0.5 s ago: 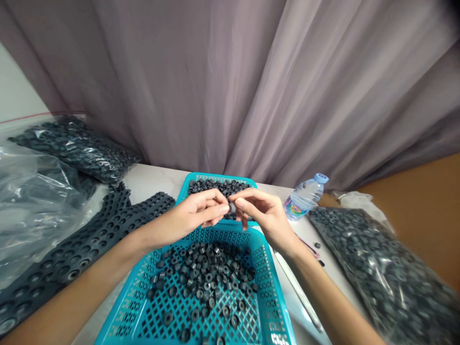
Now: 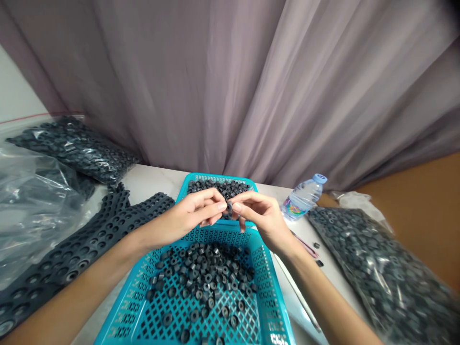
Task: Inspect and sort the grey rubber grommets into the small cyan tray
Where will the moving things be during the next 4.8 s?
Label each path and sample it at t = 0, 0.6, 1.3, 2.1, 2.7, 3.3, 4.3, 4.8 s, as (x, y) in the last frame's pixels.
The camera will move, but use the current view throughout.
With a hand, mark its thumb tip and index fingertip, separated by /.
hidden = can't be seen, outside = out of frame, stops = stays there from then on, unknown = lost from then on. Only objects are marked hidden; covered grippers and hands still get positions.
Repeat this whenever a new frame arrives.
grey rubber grommet: hidden hidden hidden hidden (210, 216) (220, 207) (230, 212) (231, 216)
right hand: (233, 207)/(229, 204) (234, 206)/(228, 205) (229, 212)/(224, 213) (232, 209)/(227, 201) (215, 223)/(215, 213) (224, 207)/(224, 209) (236, 212)/(234, 211) (236, 218)/(235, 217)

